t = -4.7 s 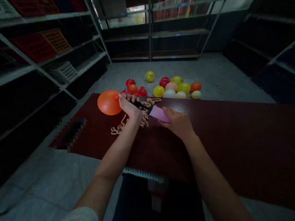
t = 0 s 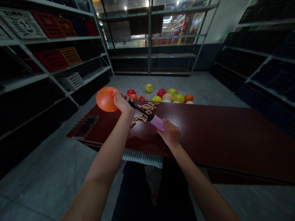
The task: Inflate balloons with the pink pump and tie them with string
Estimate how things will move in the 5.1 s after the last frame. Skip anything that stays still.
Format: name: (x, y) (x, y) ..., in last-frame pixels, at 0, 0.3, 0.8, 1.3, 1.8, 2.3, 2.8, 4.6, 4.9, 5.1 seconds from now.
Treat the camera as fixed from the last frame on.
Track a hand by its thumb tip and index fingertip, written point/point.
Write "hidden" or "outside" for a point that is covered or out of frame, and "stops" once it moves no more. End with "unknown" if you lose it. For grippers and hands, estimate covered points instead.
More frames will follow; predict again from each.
orange balloon: (114, 102) (111, 102) (107, 104) (119, 109) (99, 105) (110, 104) (119, 99) (109, 116) (108, 114) (108, 113)
pink hand pump: (156, 122) (158, 121) (159, 121) (157, 123) (152, 123) (155, 121) (158, 121) (145, 143) (146, 153) (151, 149)
right hand: (160, 127)/(162, 121) (161, 126)/(163, 120) (162, 126)/(165, 120) (160, 127)/(163, 121) (158, 128)/(158, 122) (160, 127)/(162, 121) (161, 126)/(163, 120) (142, 138)/(132, 149) (146, 146)/(138, 157) (148, 148)/(140, 159)

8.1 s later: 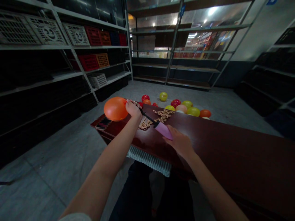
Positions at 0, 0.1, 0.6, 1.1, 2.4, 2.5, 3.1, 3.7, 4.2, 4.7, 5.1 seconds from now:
orange balloon: (116, 109) (121, 110) (132, 107) (140, 108) (133, 94) (135, 92) (134, 92) (124, 86) (153, 90) (140, 87) (118, 91)
pink hand pump: (162, 129) (164, 130) (170, 127) (172, 127) (172, 127) (172, 126) (169, 126) (167, 126) (174, 124) (168, 126) (166, 127)
left hand: (128, 100)/(133, 102) (131, 99)/(135, 103) (147, 97)/(152, 103) (155, 100)/(160, 108) (147, 89)/(152, 97) (153, 91)/(157, 99) (147, 93)/(152, 101) (133, 85)/(138, 92) (161, 92)/(164, 101) (148, 92)/(151, 101) (131, 84)/(137, 93)
right hand: (165, 137)/(166, 127) (166, 135)/(168, 126) (171, 132)/(174, 125) (171, 132)/(174, 125) (170, 132)/(174, 125) (171, 132)/(175, 125) (168, 132)/(172, 124) (167, 132)/(171, 126) (171, 130)/(177, 124) (167, 132)/(171, 125) (166, 133)/(170, 125)

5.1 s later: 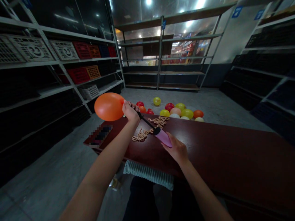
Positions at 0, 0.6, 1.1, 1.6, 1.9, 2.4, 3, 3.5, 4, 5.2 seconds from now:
orange balloon: (109, 106) (133, 103) (142, 111) (111, 109) (103, 105) (132, 107) (136, 114) (110, 110) (118, 105) (109, 108)
pink hand pump: (162, 136) (169, 133) (167, 134) (162, 137) (162, 137) (168, 133) (166, 134) (161, 137) (166, 135) (162, 136)
left hand: (122, 98)/(129, 106) (145, 96)/(149, 104) (150, 105)/(153, 113) (122, 99)/(128, 106) (118, 98)/(125, 105) (141, 99)/(146, 106) (146, 106)/(151, 113) (119, 98)/(126, 104) (132, 97)/(139, 102) (119, 95)/(125, 102)

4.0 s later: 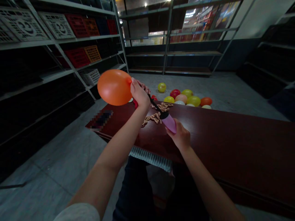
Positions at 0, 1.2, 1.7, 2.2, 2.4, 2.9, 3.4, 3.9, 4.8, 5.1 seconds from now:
orange balloon: (115, 87) (105, 91) (127, 83) (137, 93) (131, 94) (109, 87) (136, 82) (142, 93) (111, 82) (136, 84)
pink hand pump: (168, 122) (163, 123) (171, 119) (169, 120) (167, 121) (165, 122) (173, 117) (170, 119) (167, 121) (171, 119)
left hand: (130, 78)/(139, 84) (115, 75)/(124, 84) (145, 75)/(151, 84) (151, 86)/(155, 95) (141, 84)/(146, 93) (122, 72)/(130, 83) (147, 72)/(152, 83) (151, 89)/(156, 97) (126, 70)/(133, 81) (153, 76)/(157, 87)

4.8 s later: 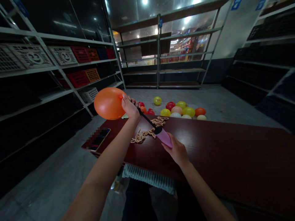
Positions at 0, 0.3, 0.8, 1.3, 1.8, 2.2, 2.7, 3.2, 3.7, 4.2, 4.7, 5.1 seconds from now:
orange balloon: (110, 103) (132, 103) (134, 104) (94, 103) (122, 102) (132, 110) (96, 106) (107, 107) (129, 103) (127, 101) (126, 105) (125, 109)
pink hand pump: (163, 136) (168, 134) (165, 133) (161, 136) (166, 134) (166, 133) (162, 131) (172, 114) (163, 136) (170, 157) (168, 154) (157, 132)
left hand: (123, 92)/(130, 100) (146, 96)/(151, 104) (144, 101)/(149, 109) (113, 89)/(122, 95) (138, 98)/(144, 105) (145, 103)/(149, 109) (108, 93)/(115, 97) (120, 91)/(127, 94) (142, 90)/(145, 98) (150, 101)/(148, 103) (141, 100)/(138, 103) (141, 96)/(138, 101)
right hand: (164, 143)/(166, 133) (166, 140)/(170, 131) (165, 141)/(168, 131) (164, 143)/(165, 134) (166, 142)/(168, 133) (166, 141)/(168, 131) (165, 138)/(166, 127) (176, 124)/(175, 110) (162, 139)/(160, 137) (177, 165)/(160, 163) (175, 158)/(156, 160) (161, 133)/(146, 140)

